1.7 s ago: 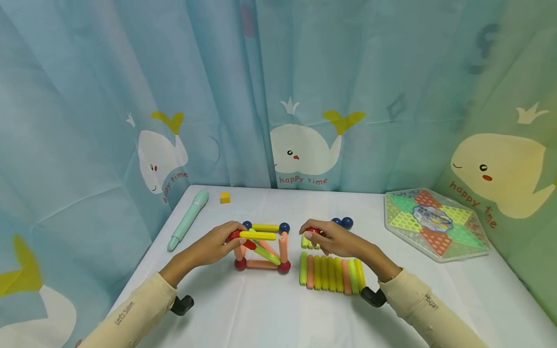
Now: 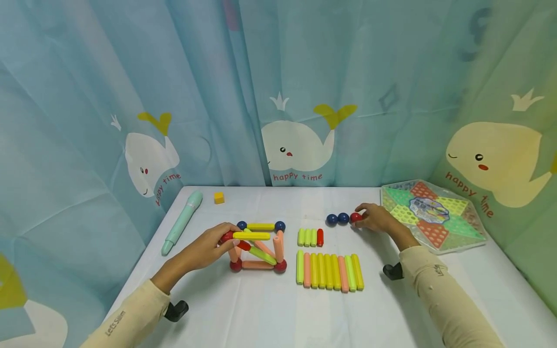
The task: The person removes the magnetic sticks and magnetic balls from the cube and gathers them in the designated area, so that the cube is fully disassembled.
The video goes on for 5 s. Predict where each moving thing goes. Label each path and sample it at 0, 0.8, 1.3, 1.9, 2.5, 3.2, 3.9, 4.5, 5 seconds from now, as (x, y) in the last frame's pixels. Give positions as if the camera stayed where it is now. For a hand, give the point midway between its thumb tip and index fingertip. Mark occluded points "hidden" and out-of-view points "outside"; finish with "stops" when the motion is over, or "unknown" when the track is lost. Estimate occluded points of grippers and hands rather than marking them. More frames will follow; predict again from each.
long pink magnetic stick: (279, 250) (279, 250) (278, 252) (279, 251) (291, 241) (366, 249) (370, 276) (365, 276) (362, 276)
right hand: (365, 219) (333, 225) (289, 263) (289, 259) (299, 253) (372, 246) (375, 269) (373, 264) (356, 244)

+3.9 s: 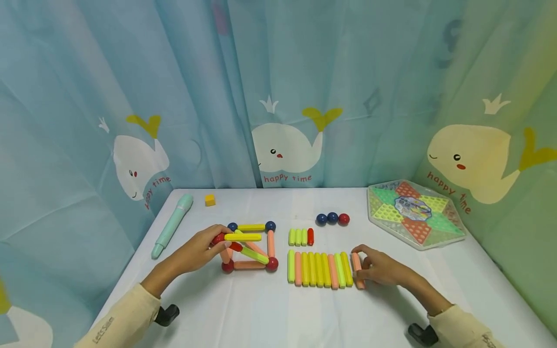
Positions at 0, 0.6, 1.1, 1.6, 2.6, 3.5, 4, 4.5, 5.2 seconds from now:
long yellow magnetic stick: (243, 237) (243, 237) (243, 237) (243, 235) (238, 232) (250, 232) (287, 231) (328, 242) (367, 256)
right hand: (363, 265) (362, 261) (344, 241) (264, 237) (240, 236) (255, 238) (292, 236) (332, 236) (372, 256)

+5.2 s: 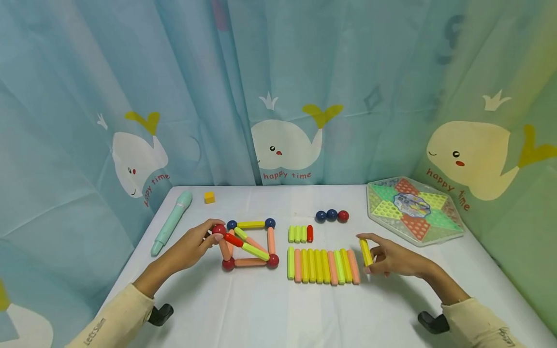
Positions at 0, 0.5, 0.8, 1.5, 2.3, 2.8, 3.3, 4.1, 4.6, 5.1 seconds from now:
long yellow magnetic stick: (366, 252) (364, 263) (364, 264) (360, 268) (358, 263) stops
long lime green magnetic stick: (255, 251) (255, 251) (255, 251) (255, 251) (255, 251) (255, 251) (253, 250) (254, 249) (254, 246) (263, 232)
right hand: (371, 253) (370, 263) (372, 266) (368, 268) (348, 251) (280, 247) (266, 257) (268, 257) (269, 253) (273, 240)

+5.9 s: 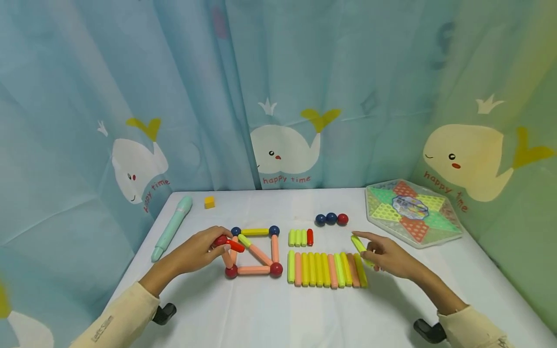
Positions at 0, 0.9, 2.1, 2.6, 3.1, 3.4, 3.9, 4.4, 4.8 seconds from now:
long lime green magnetic stick: (362, 250) (369, 270) stops
short red magnetic stick: (236, 246) (236, 246) (236, 246) (235, 246) (247, 246) (274, 242) (319, 234) stops
right hand: (366, 244) (374, 263) (254, 245) (245, 251) (254, 250) (283, 245) (326, 236) (325, 240) (324, 241)

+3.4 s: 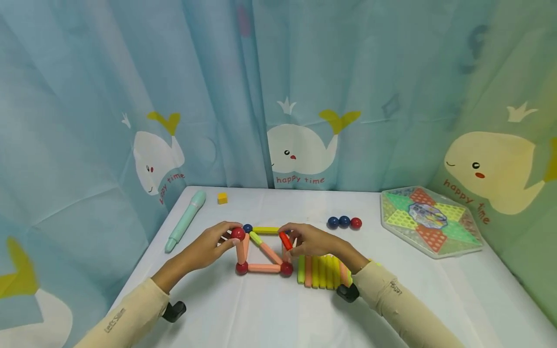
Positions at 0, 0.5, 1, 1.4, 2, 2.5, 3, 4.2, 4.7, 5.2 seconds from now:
short red magnetic stick: (285, 241) (331, 236) stops
red magnetic ball: (238, 234) (239, 234) (238, 233) (239, 233) (239, 233) (239, 233) (239, 233) (268, 227) (354, 218) (370, 219)
left hand: (252, 235) (253, 235) (253, 235) (253, 235) (255, 233) (255, 255) (255, 262) stops
right hand: (294, 244) (338, 238) (337, 242) (335, 243) (335, 241) (332, 230) (272, 231) (277, 230) (360, 222) (378, 222)

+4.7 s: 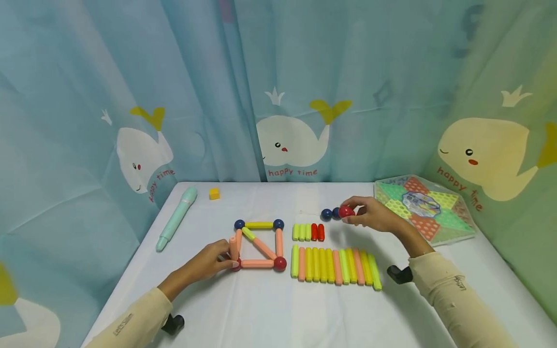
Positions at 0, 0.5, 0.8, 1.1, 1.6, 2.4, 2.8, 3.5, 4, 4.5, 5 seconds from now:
red magnetic ball: (346, 212) (363, 212) stops
long pink magnetic stick: (233, 248) (233, 248) (233, 248) (233, 248) (233, 248) (233, 248) (233, 248) (233, 248) (234, 249) (235, 243) (271, 237)
right hand: (353, 215) (372, 214) (371, 217) (371, 216) (370, 215) (371, 216) (371, 208) (262, 234) (243, 251) (245, 241) (280, 235)

